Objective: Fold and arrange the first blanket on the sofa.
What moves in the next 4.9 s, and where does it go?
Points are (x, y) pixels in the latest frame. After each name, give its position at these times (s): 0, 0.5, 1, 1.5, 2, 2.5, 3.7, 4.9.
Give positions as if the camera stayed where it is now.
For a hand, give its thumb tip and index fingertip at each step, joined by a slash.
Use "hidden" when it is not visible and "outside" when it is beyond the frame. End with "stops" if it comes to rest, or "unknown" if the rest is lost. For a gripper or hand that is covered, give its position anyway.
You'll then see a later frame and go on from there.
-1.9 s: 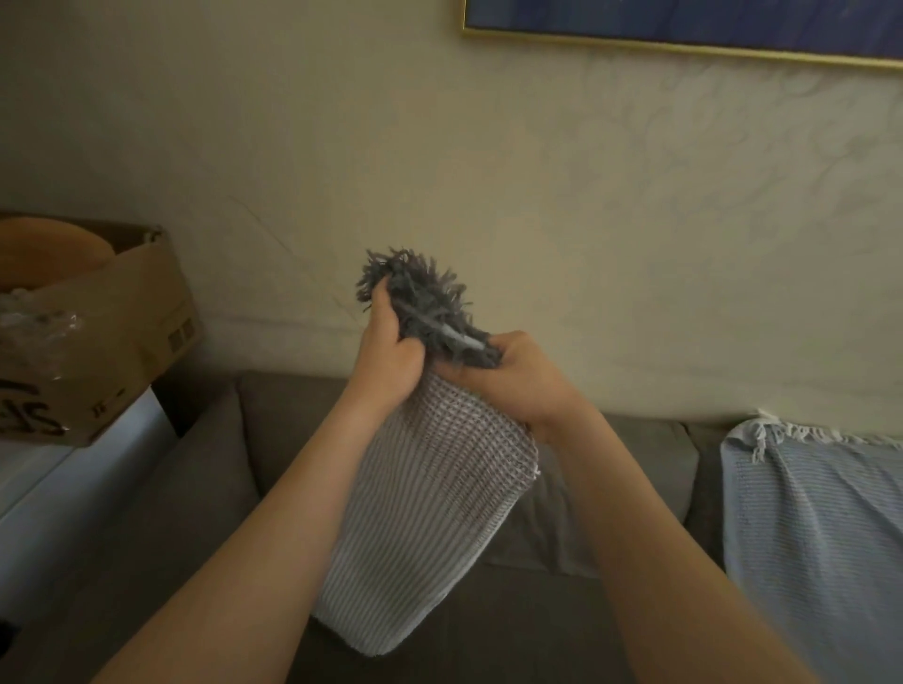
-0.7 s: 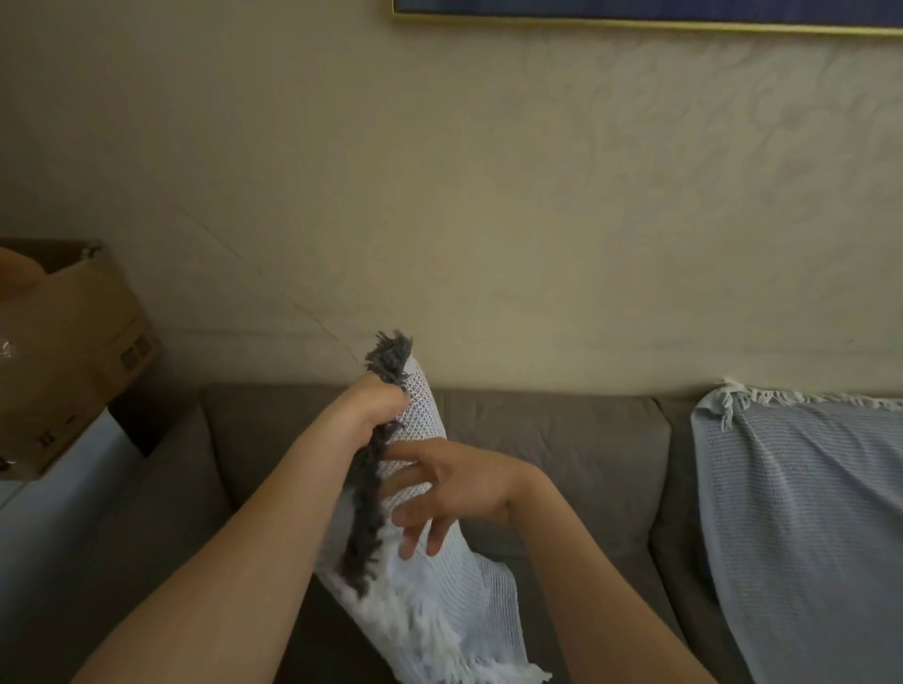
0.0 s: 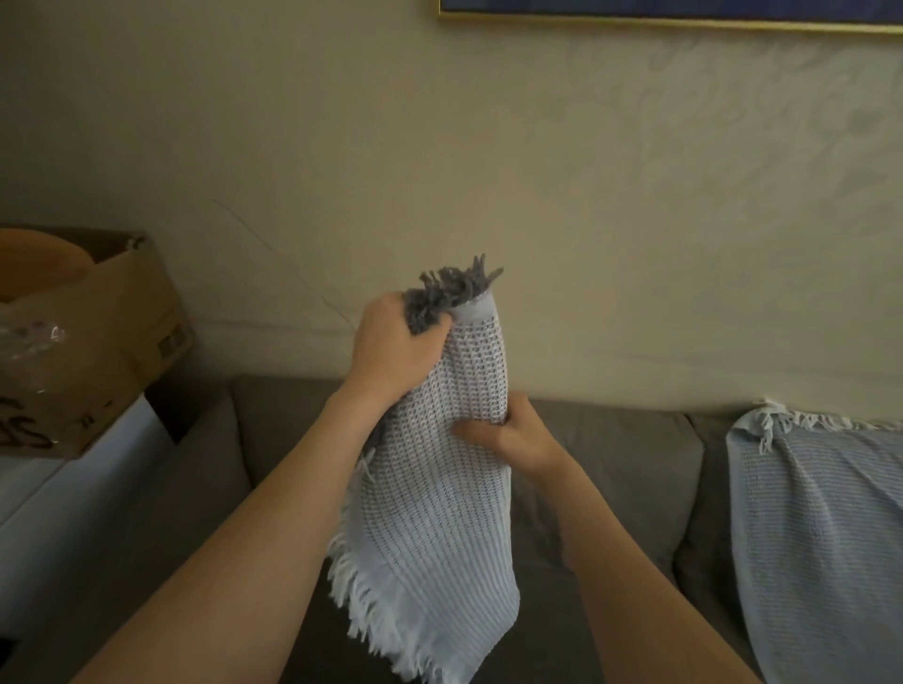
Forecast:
grey-white knitted blanket with fringes: (435, 487) (460, 447) (449, 432) (478, 484) (493, 424) (500, 536) (453, 448) (439, 447)
left hand: (438, 311)/(422, 342) (376, 273)/(381, 248) (379, 259)/(376, 227) (367, 315)/(365, 289) (395, 437)/(393, 421) (493, 424)/(483, 392) (407, 352)/(432, 328) (400, 343)/(409, 316)
right hand: (457, 430)/(457, 405) (494, 421)/(506, 429) (487, 459)/(498, 465) (541, 479)/(536, 472) (561, 398)/(559, 364) (511, 411)/(494, 392) (504, 480)/(498, 451) (533, 484)/(501, 452)

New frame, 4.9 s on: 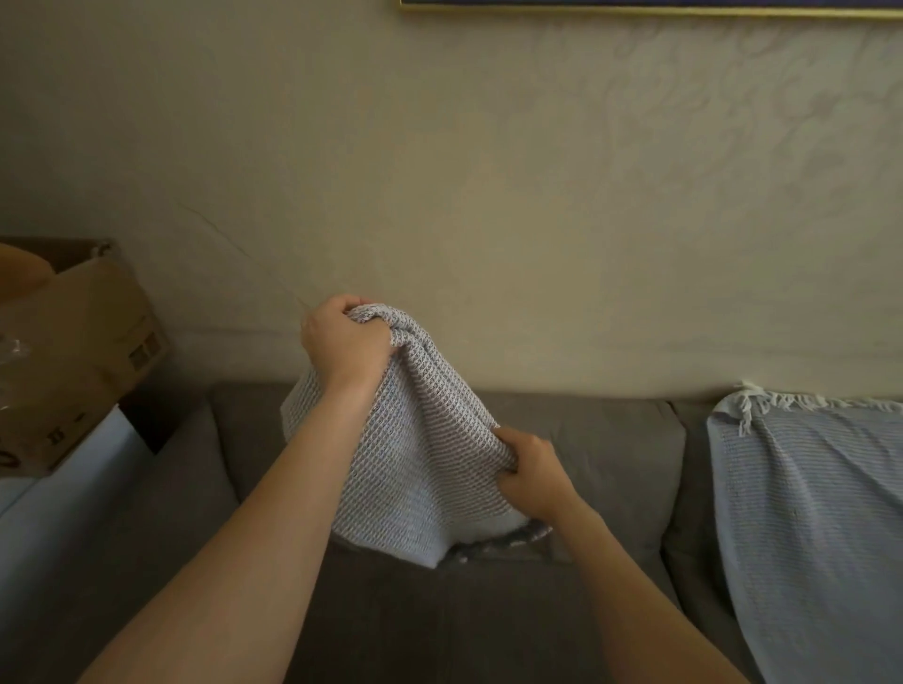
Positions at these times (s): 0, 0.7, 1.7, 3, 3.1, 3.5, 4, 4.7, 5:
grey-white knitted blanket with fringes: (416, 444) (455, 491) (465, 551) (436, 523) (442, 505) (398, 554) (447, 559) (470, 498) (461, 476)
left hand: (371, 341)/(380, 313) (329, 371)/(340, 355) (476, 492)/(466, 481) (408, 414)/(408, 430) (413, 423)/(412, 431) (445, 474)/(450, 460) (437, 525)/(429, 491) (437, 454)/(478, 432) (443, 408)/(459, 397)
right hand: (513, 477)/(481, 447) (482, 447)/(505, 428) (488, 467)/(477, 405) (504, 509)/(501, 482) (512, 528)/(515, 507) (463, 486)/(447, 395) (443, 517)/(467, 492) (491, 424)/(511, 408) (488, 412)/(503, 389)

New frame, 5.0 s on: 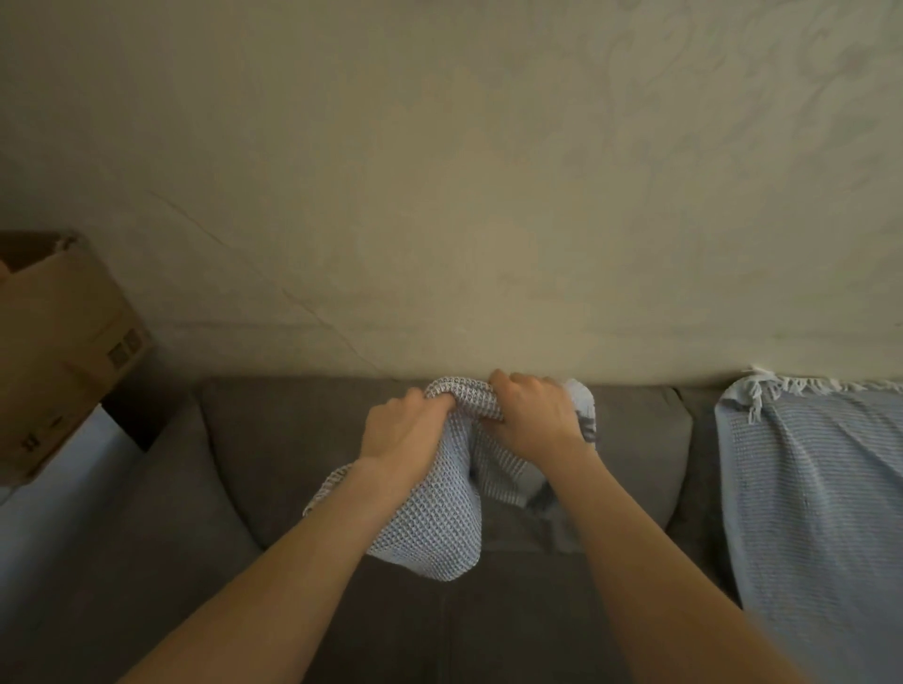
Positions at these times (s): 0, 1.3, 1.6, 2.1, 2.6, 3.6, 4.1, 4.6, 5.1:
grey-white knitted blanket with fringes: (451, 487) (414, 471) (428, 477) (423, 477) (436, 501) (454, 493) (450, 450) (460, 480) (478, 501)
left hand: (431, 414)/(449, 399) (395, 416)/(394, 419) (409, 447)/(388, 393) (393, 423)/(405, 399) (432, 430)/(439, 415) (455, 457)/(445, 416) (451, 397)/(444, 381) (390, 376)/(427, 387) (394, 384)/(424, 391)
right hand: (480, 414)/(497, 390) (444, 450)/(446, 442) (474, 425)/(452, 389) (431, 469)/(440, 447) (445, 490)/(443, 448) (518, 405)/(486, 376) (495, 388)/(525, 364) (495, 405)/(474, 398) (492, 417)/(485, 407)

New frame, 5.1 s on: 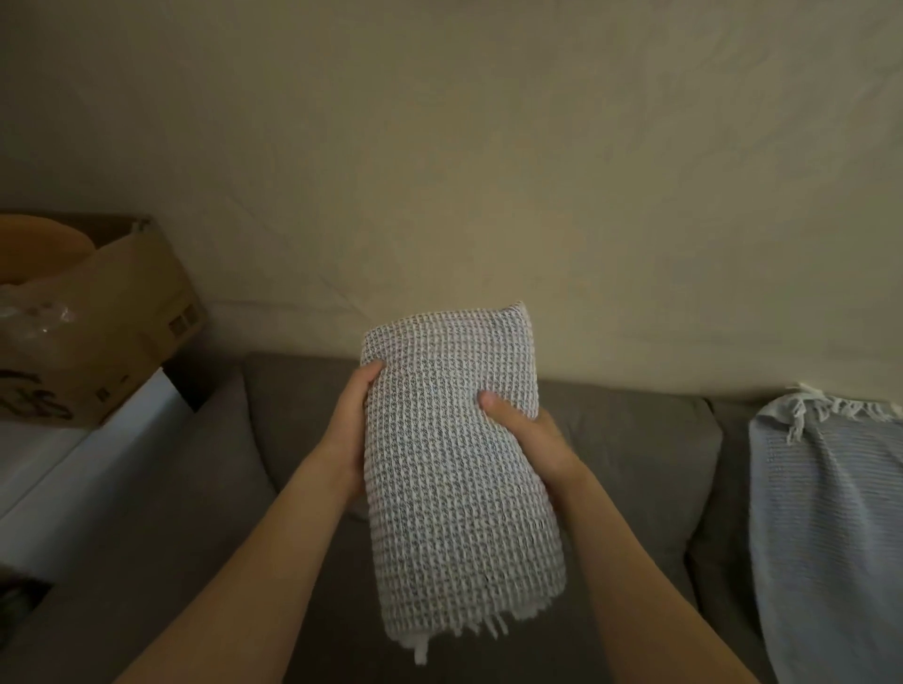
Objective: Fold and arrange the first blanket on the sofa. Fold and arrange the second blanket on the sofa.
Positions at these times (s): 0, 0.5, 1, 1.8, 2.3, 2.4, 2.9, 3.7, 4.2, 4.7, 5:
grey-white knitted blanket with fringes: (459, 477) (435, 489) (315, 501) (158, 490) (166, 514) (166, 516) (158, 512) (168, 514) stops
left hand: (391, 361)/(421, 372) (412, 474)/(395, 437) (281, 473)/(251, 439) (111, 470)/(103, 428) (133, 516)/(144, 464) (130, 516)/(144, 464) (134, 543)/(147, 465) (133, 518)/(153, 470) (209, 466)/(221, 462) (452, 483)/(450, 504) (575, 530)/(584, 546)
right hand: (479, 399)/(479, 392) (445, 458)/(454, 446) (293, 470)/(334, 450) (120, 483)/(174, 469) (110, 532)/(138, 545) (106, 535)/(140, 554) (140, 518)/(168, 441) (167, 487)/(177, 472) (215, 458)/(225, 461) (476, 484)/(466, 478) (625, 514)/(609, 504)

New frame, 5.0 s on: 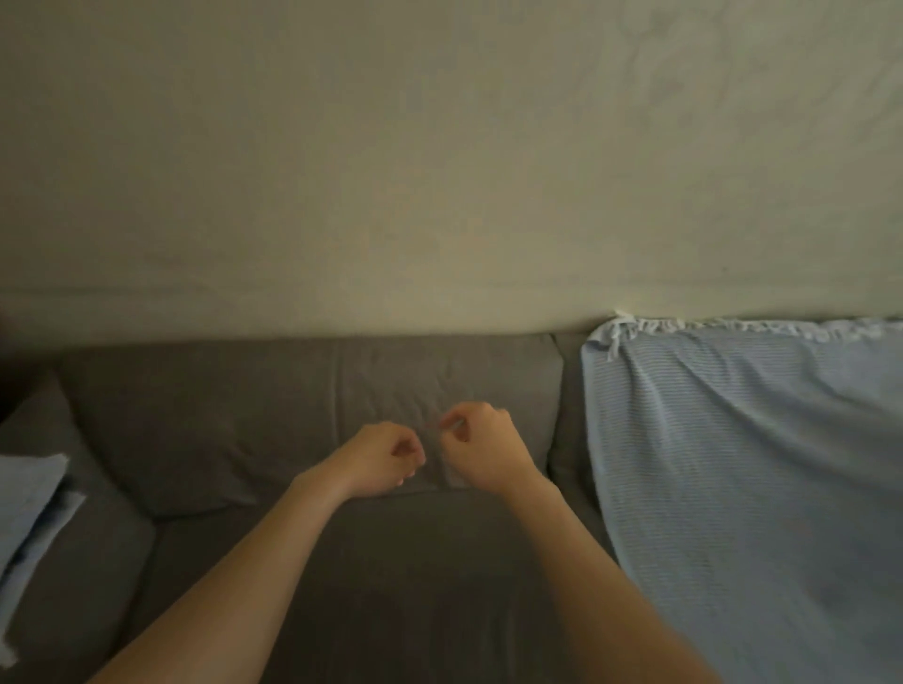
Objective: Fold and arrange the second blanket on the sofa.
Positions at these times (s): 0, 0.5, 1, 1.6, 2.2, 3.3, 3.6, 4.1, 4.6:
light blue woven blanket with white fringe: (762, 494) (762, 494) (762, 494) (762, 494) (762, 494) (868, 367) outside outside outside
left hand: (415, 458)/(422, 469) (527, 431)/(538, 439) (672, 375)/(672, 384) (683, 363)/(668, 356) (614, 355)/(598, 333) (702, 354)/(658, 370) (690, 360)/(693, 366) (633, 334)/(639, 340) (583, 318)/(591, 331)
right hand: (450, 434)/(441, 430) (577, 414)/(568, 408) (709, 383)/(700, 373) (722, 372)/(713, 374) (643, 373)/(624, 354) (696, 395)/(695, 401) (709, 396)/(712, 397) (626, 403)/(640, 397) (589, 359)/(588, 353)

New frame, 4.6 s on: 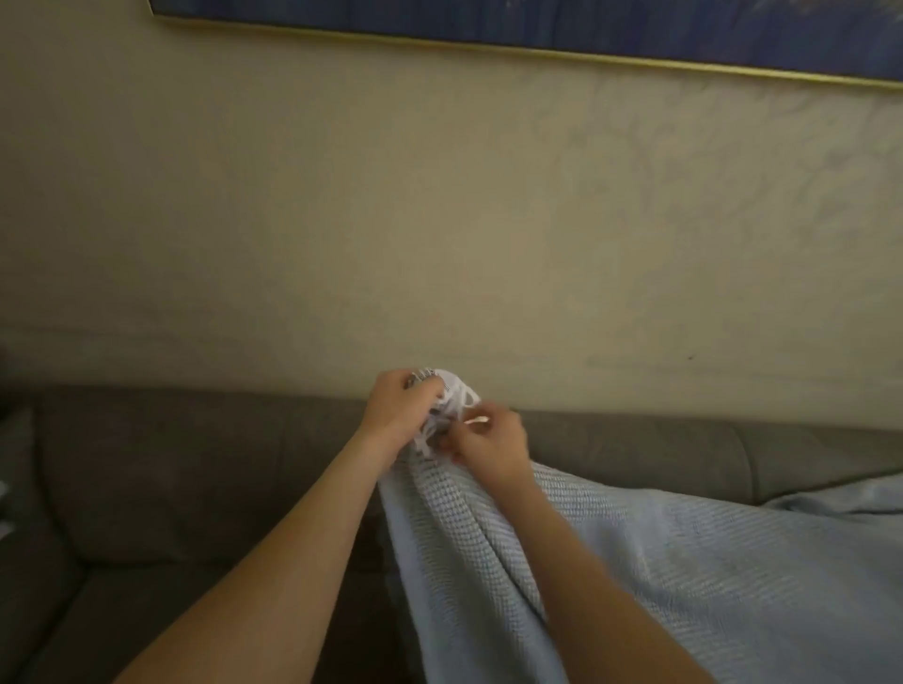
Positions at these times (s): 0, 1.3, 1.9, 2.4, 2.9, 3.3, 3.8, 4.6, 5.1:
light blue woven blanket with white fringe: (642, 571) (901, 633) (881, 638) (877, 579) (745, 554) (755, 589) (722, 609) (758, 567) (538, 548)
left hand: (438, 389)/(435, 402) (668, 448)/(659, 463) (580, 383)/(588, 384) (615, 396)/(636, 383) (520, 333)/(538, 326) (585, 385)/(569, 407) (526, 363)/(527, 339) (546, 419)/(566, 397) (451, 357)/(462, 338)
right hand: (448, 432)/(451, 426) (666, 475)/(690, 506) (734, 539)/(720, 525) (643, 375)/(638, 363) (566, 343)/(572, 333) (588, 428)/(605, 433) (654, 593)/(648, 538) (548, 410)/(547, 399) (495, 356)/(495, 338)

